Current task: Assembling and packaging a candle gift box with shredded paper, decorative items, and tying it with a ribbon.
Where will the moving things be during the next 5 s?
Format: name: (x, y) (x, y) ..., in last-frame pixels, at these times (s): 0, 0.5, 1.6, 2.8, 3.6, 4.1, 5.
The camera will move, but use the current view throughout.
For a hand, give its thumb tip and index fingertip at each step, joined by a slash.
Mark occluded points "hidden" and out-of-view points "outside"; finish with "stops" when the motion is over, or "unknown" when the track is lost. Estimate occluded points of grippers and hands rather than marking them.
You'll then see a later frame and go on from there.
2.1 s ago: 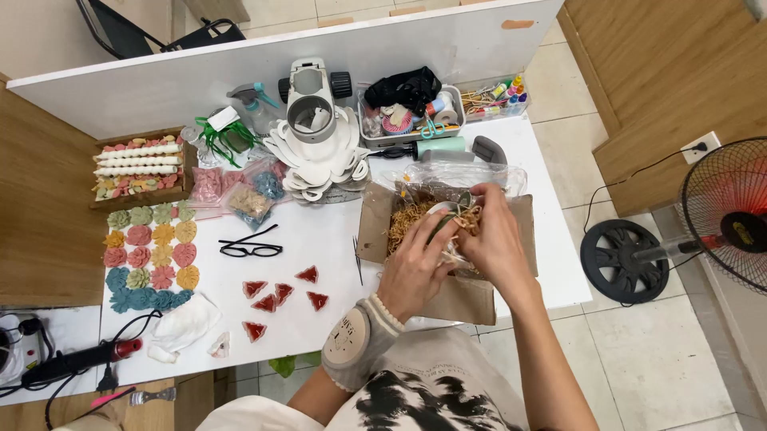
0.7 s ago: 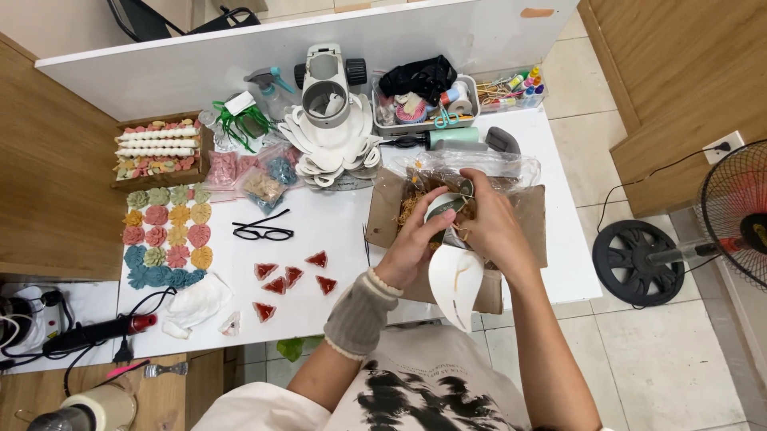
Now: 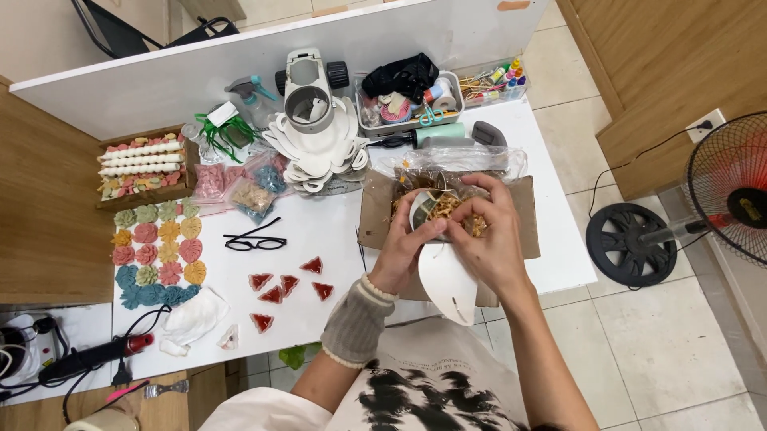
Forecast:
leaf-patterned paper gift box: (436, 221) (466, 229) (599, 189) (675, 132) (665, 117) (490, 191) (392, 199)
black and red standing fan: (743, 201) (743, 201) outside (660, 42) (611, 23) (592, 50) (592, 50)
left hand: (440, 221)/(430, 192) (463, 226)/(458, 196) (603, 182)/(568, 169) (695, 127)/(633, 128) (688, 112)/(620, 111) (503, 192)/(456, 173) (373, 187)/(378, 173)
right hand: (444, 227)/(452, 222) (484, 227)/(516, 169) outside outside outside (618, 83)/(615, 60) (404, 192)/(400, 135)

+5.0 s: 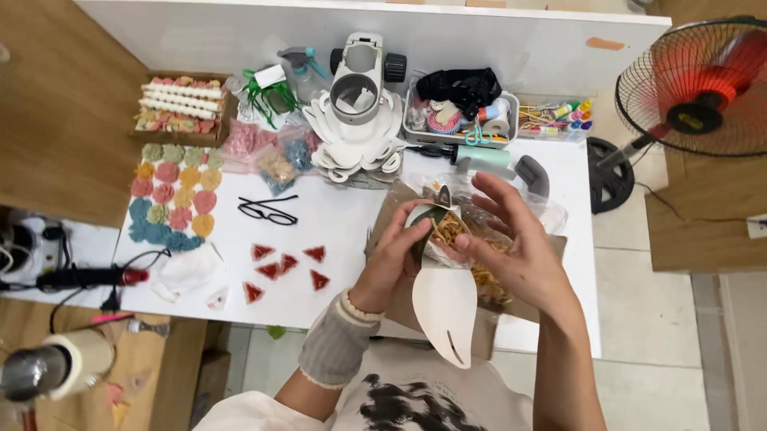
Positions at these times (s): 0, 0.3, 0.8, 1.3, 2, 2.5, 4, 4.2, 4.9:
leaf-patterned paper gift box: (440, 239) (399, 248) (401, 258) (322, 241) (331, 260) (353, 261) (424, 235) (425, 234) (425, 240)
clump of shredded paper: hidden hidden hidden hidden (469, 259) (480, 261) (425, 248) stops
left hand: (424, 222)/(432, 204) (399, 246)/(410, 224) (399, 251)/(412, 232) (296, 230)/(318, 212) (308, 248)/(326, 230) (330, 248)/(351, 230) (426, 224)/(427, 207) (431, 227)/(428, 208) (430, 233)/(428, 213)
right hand: (459, 240)/(474, 177) (409, 258)/(427, 199) (410, 265)/(443, 216) (456, 275)/(451, 260) (467, 268)/(470, 248) (485, 276)/(489, 265) (438, 260)/(438, 237) (430, 256)/(439, 244) (453, 269)/(456, 240)

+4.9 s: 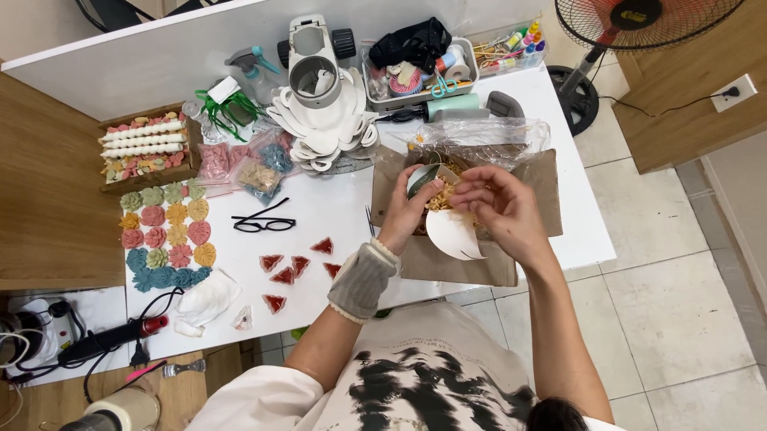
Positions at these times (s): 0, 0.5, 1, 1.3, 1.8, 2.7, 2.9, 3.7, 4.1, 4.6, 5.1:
leaf-patterned paper gift box: (434, 193) (435, 192) (457, 201) (440, 195) (442, 194) (438, 196) (426, 199) (407, 215) (396, 211) (334, 231) (287, 258)
clump of shredded paper: (441, 198) (449, 193) (449, 189) (449, 186) (455, 186) hidden hidden hidden hidden hidden hidden
left hand: (436, 183)/(427, 167) (438, 182)/(430, 163) (472, 213)/(457, 168) (439, 195)/(431, 161) (446, 195)/(437, 165) (424, 193)/(424, 180) (418, 191)/(418, 187) (408, 203)/(403, 200) (398, 203)/(382, 179) (332, 221)/(327, 210) (261, 260)/(266, 254)
right hand: (471, 205)/(465, 176) (485, 214)/(479, 196) (459, 204)/(476, 145) (453, 212)/(465, 151) (451, 202)/(470, 138) (446, 208)/(467, 164) (436, 214)/(454, 170) (414, 220)/(421, 224) (408, 218)/(413, 219) (356, 239)/(342, 224) (332, 223)/(320, 221)

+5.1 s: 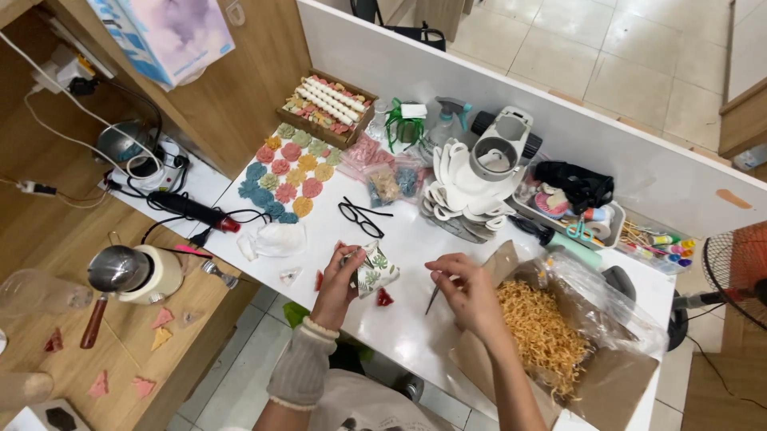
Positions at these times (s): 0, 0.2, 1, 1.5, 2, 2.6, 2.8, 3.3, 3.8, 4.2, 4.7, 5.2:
leaf-patterned paper gift box: (375, 269) (333, 239) (265, 202) (296, 188) (368, 229) (471, 327) (482, 347) (466, 330) (478, 191) (515, 140) (519, 134) (517, 131)
green ribbon strand: hidden hidden hidden (428, 106) (417, 282) (488, 344) (502, 355) (499, 324) (498, 234) (515, 199) (514, 198) (526, 128)
left hand: (358, 256)/(360, 253) (324, 225)/(328, 226) (258, 198)/(268, 200) (295, 184)/(304, 186) (369, 218)/(388, 217) (465, 308)/(466, 284) (472, 324)/(465, 297) (460, 303)/(469, 287) (487, 188)/(495, 177) (507, 145)/(512, 134) (515, 135)/(518, 126) (506, 113)/(504, 117)
right hand: (436, 275)/(427, 266) (420, 213)/(423, 205) (434, 128)/(432, 135) (485, 111)/(482, 117) (426, 260)/(421, 250) (504, 347)/(505, 328) (501, 352)/(504, 323) (486, 326)/(476, 311) (509, 181)/(503, 171) (525, 132)/(519, 127) (524, 130)/(529, 104) (545, 145)/(549, 128)

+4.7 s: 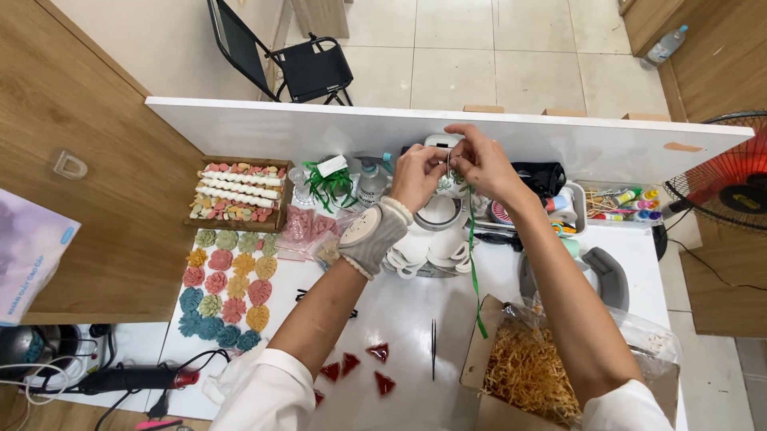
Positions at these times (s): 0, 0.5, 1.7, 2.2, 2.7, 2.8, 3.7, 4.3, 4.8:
leaf-patterned paper gift box: (449, 175) (446, 168) (429, 170) (429, 170) (429, 170) (429, 170) (437, 172) (442, 172) (439, 210)
green ribbon strand: (472, 239) (454, 150) (453, 182) (445, 190) (439, 179) (428, 178) (438, 176) (430, 189) (441, 222)
left hand: (445, 165)/(445, 154) (427, 142)/(426, 145) (437, 198)/(445, 185) (432, 171)/(458, 176) (431, 226)/(398, 179) (421, 221)/(387, 178) (428, 194)/(416, 165) (404, 207)/(398, 196) (430, 230)/(424, 221)
right hand: (453, 162)/(447, 132) (481, 163)/(478, 143) (459, 200)/(456, 199) (459, 191)/(458, 179) (503, 195)/(517, 174) (505, 199)/(528, 166) (446, 188)/(456, 186) (458, 188)/(465, 189) (450, 228)/(456, 223)

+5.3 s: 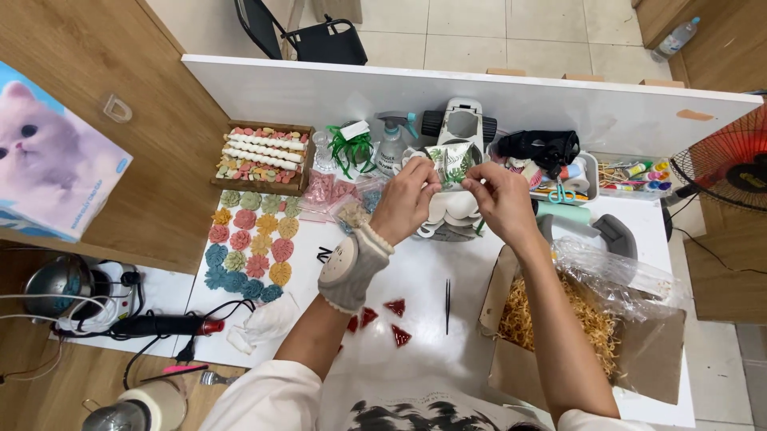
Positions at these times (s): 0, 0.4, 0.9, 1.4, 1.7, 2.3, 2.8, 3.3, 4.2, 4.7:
leaf-patterned paper gift box: (453, 163) (446, 167) (447, 155) (458, 145) stops
green ribbon strand: (453, 178) (450, 184) (452, 166) (461, 179) (464, 167) (456, 161) (455, 156) (455, 161) (460, 162) (461, 166)
left hand: (437, 186)/(433, 183) (438, 184)/(433, 183) (435, 173)/(430, 170) (463, 180)/(463, 176) (457, 167)/(460, 160) (464, 164)/(463, 165) (461, 159)/(454, 159) (457, 162)/(453, 160) (456, 166)/(451, 166) (438, 170)/(440, 163)
right hand: (463, 183)/(469, 178) (461, 184)/(465, 183) (467, 169)/(470, 167) (473, 163)/(476, 164) (472, 175)/(479, 171) (471, 158)/(465, 147) (469, 157)/(469, 164) (460, 168)/(455, 148) (467, 166)/(464, 166) (482, 157)/(483, 164)

